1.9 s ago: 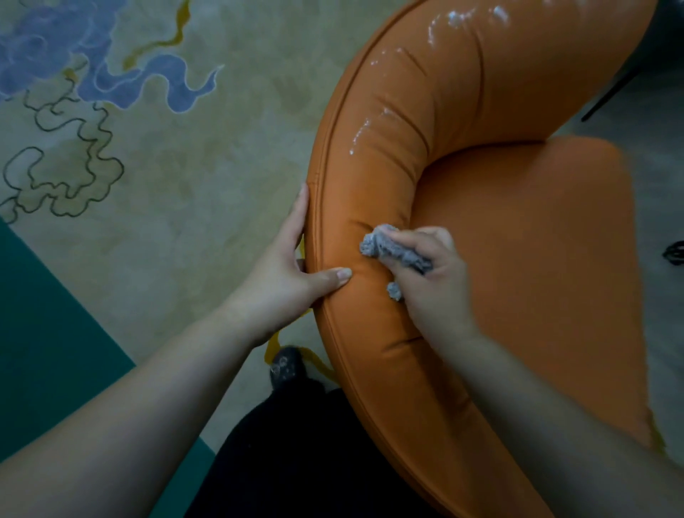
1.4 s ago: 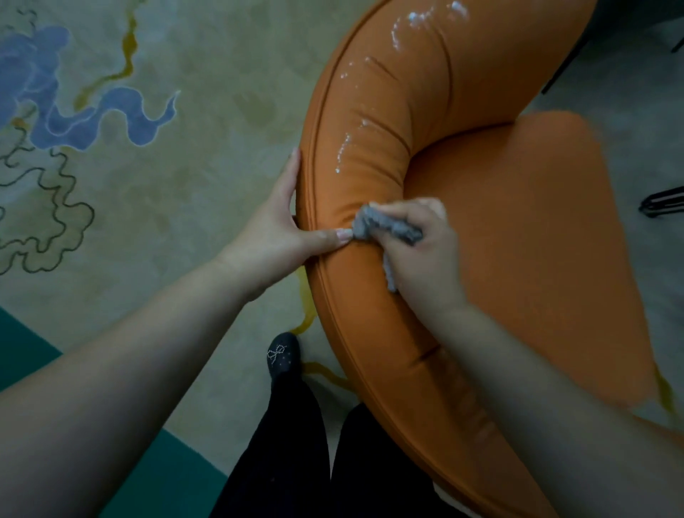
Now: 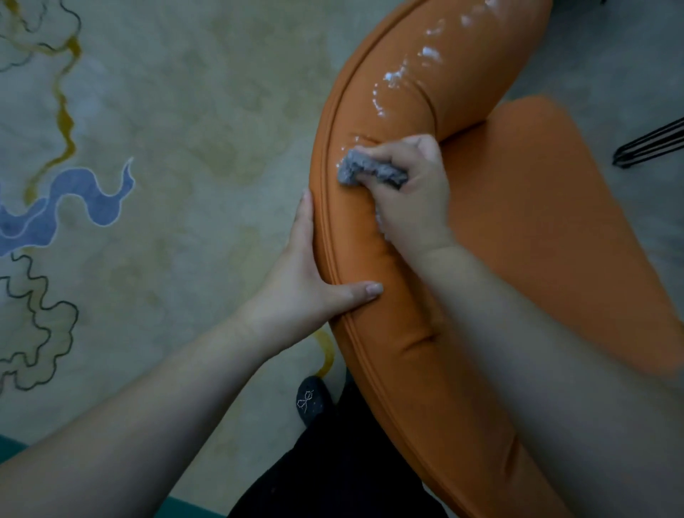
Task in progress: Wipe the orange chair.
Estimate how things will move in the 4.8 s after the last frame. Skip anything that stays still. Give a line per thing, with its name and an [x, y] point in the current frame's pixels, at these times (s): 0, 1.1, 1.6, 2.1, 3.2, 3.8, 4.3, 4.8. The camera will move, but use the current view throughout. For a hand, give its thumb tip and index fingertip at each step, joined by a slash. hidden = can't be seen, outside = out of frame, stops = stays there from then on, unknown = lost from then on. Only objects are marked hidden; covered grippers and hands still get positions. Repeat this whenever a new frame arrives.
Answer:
small grey cleaning cloth: [368, 169] [371, 133] [375, 139] [379, 144] [428, 53] [431, 31] outside outside
left hand: [385, 289]/[306, 182] [375, 175]/[328, 85] unknown
right hand: [356, 173]/[359, 150] [361, 140]/[362, 108] unknown

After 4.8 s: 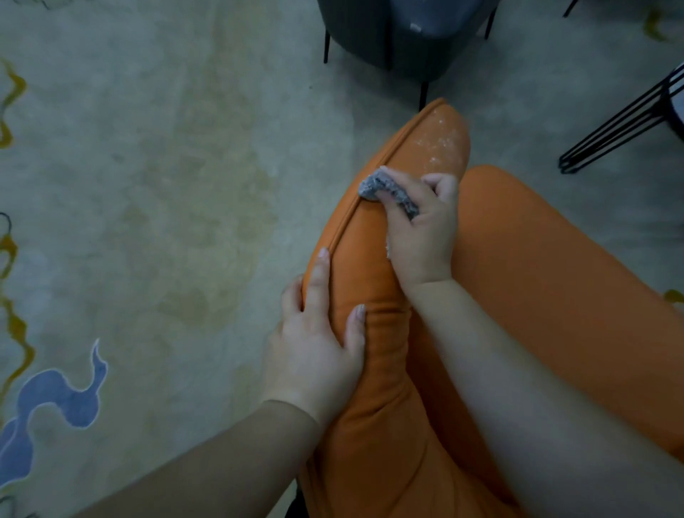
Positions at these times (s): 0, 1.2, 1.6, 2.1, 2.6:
small grey cleaning cloth: [387, 189] [406, 168] [415, 150] [433, 109] [455, 104]
right hand: [382, 188]/[385, 166] [403, 171]/[410, 150] [408, 149]/[417, 125] [433, 111]/[442, 94] [451, 103]/[457, 91]

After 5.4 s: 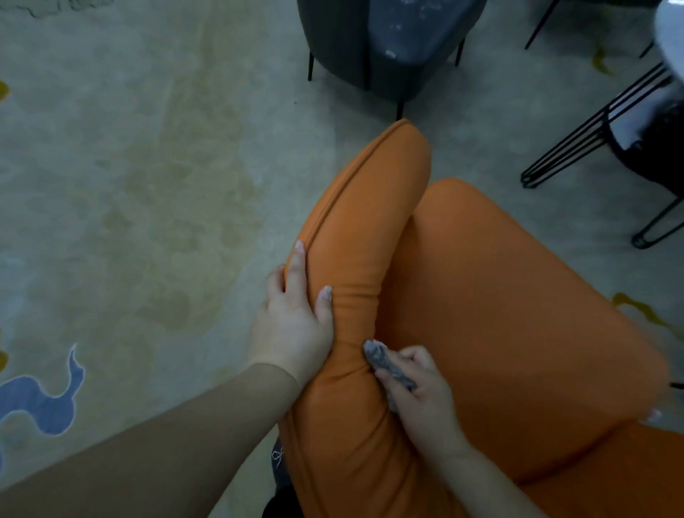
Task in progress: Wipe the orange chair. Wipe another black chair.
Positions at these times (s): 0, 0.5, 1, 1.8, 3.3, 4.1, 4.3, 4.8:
small grey cleaning cloth: [386, 363] [359, 335] [318, 293] [235, 93] outside outside outside outside
left hand: [325, 284]/[298, 240] [310, 304]/[289, 254] [154, 308]/[169, 251] [120, 120]/[144, 85] outside outside outside outside

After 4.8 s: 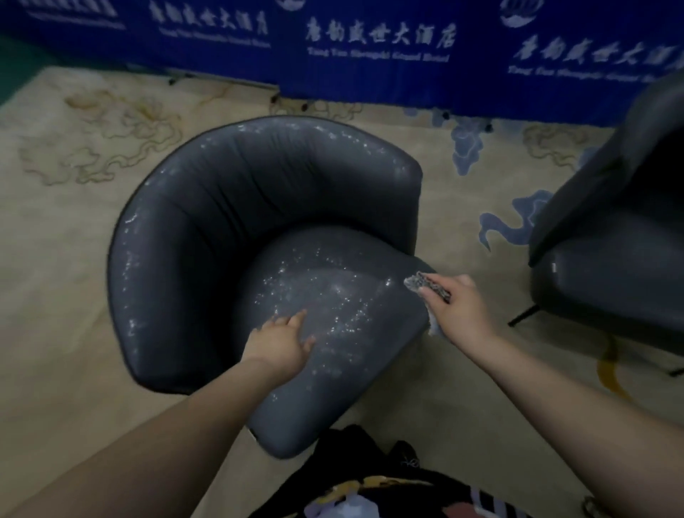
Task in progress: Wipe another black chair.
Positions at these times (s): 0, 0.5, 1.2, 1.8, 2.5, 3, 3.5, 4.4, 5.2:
small grey cleaning cloth: [427, 288] [357, 242] [286, 252] [254, 355] [274, 383] [272, 382] [266, 375] [279, 365] [265, 333]
left hand: [313, 334]/[301, 305] [259, 319]/[245, 298] [253, 341]/[236, 319] [269, 401]/[239, 401] [296, 415]/[255, 422] [300, 415]/[257, 424] [304, 413]/[261, 420] [305, 402]/[268, 403] [293, 377]/[258, 382]
right hand: [421, 289]/[425, 275] [351, 241]/[352, 231] [284, 254]/[276, 249] [255, 355]/[243, 351] [282, 376]/[264, 384] [276, 376]/[262, 384] [270, 371]/[256, 377] [285, 361]/[270, 366] [272, 332]/[259, 334]

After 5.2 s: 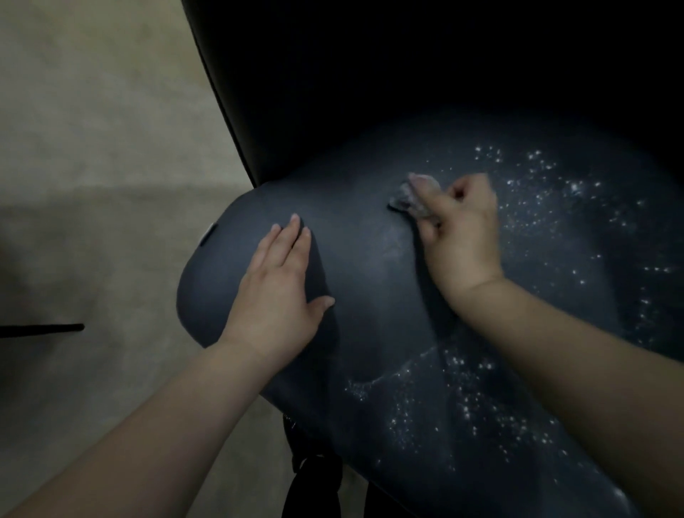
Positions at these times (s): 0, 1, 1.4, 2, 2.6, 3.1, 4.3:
small grey cleaning cloth: [414, 197] [440, 204] [468, 199] [479, 157] [576, 173] [588, 218] [645, 245]
left hand: [332, 291]/[305, 216] [405, 240]/[379, 163] [422, 230]/[401, 152] [446, 229]/[430, 151] [462, 227]/[452, 150] [493, 221]/[490, 149] [547, 214]/[555, 154]
right hand: [420, 213]/[409, 183] [447, 228]/[439, 178] [470, 226]/[468, 172] [491, 178]/[485, 131] [576, 190]/[580, 159] [575, 233]/[589, 193] [639, 266]/[647, 230]

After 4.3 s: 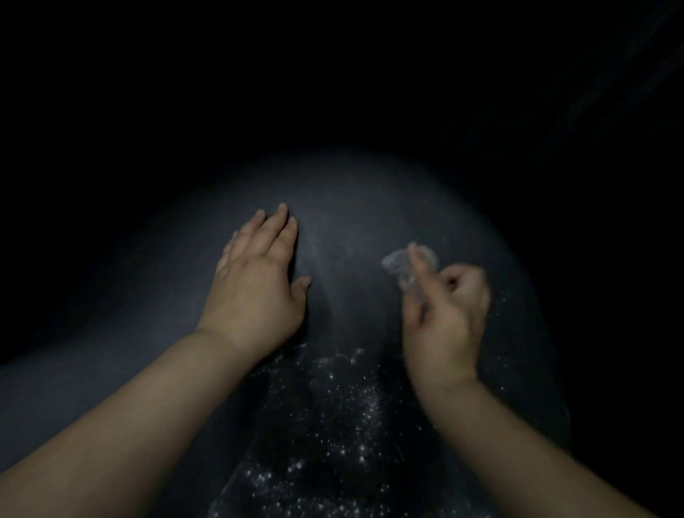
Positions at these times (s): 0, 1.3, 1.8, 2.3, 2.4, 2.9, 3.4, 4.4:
small grey cleaning cloth: [409, 265] [332, 354] [310, 345] [319, 331] [295, 320] [233, 412] outside outside
left hand: [308, 274]/[290, 211] [240, 295]/[230, 247] [176, 378]/[160, 327] [147, 454]/[136, 401] [144, 479]/[136, 424] outside/[100, 484] outside outside
right hand: [411, 289]/[406, 249] [346, 365]/[316, 336] [329, 355]/[294, 330] [336, 343]/[310, 315] [303, 330]/[293, 299] [249, 421]/[230, 393] outside outside

